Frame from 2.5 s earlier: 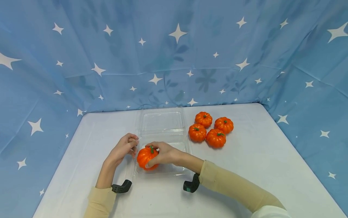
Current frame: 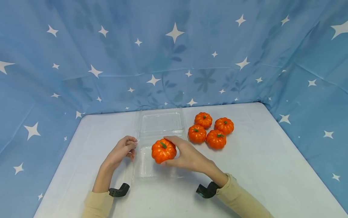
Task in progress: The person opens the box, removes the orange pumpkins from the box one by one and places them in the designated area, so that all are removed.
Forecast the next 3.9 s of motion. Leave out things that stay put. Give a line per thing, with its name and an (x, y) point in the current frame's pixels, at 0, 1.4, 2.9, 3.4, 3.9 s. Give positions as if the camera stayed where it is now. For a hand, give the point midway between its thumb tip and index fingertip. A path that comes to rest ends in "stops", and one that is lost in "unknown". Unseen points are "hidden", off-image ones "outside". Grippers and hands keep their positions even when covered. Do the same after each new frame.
small orange pumpkin: (164, 151) (193, 124) (233, 128) (237, 137) (234, 139)
right hand: (167, 151) (196, 123) (238, 129) (242, 138) (238, 140)

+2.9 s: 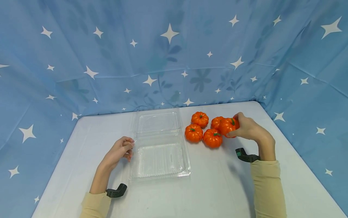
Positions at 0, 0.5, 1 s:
small orange pumpkin: (229, 127) (233, 136) (230, 138)
right hand: (233, 127) (237, 136) (234, 139)

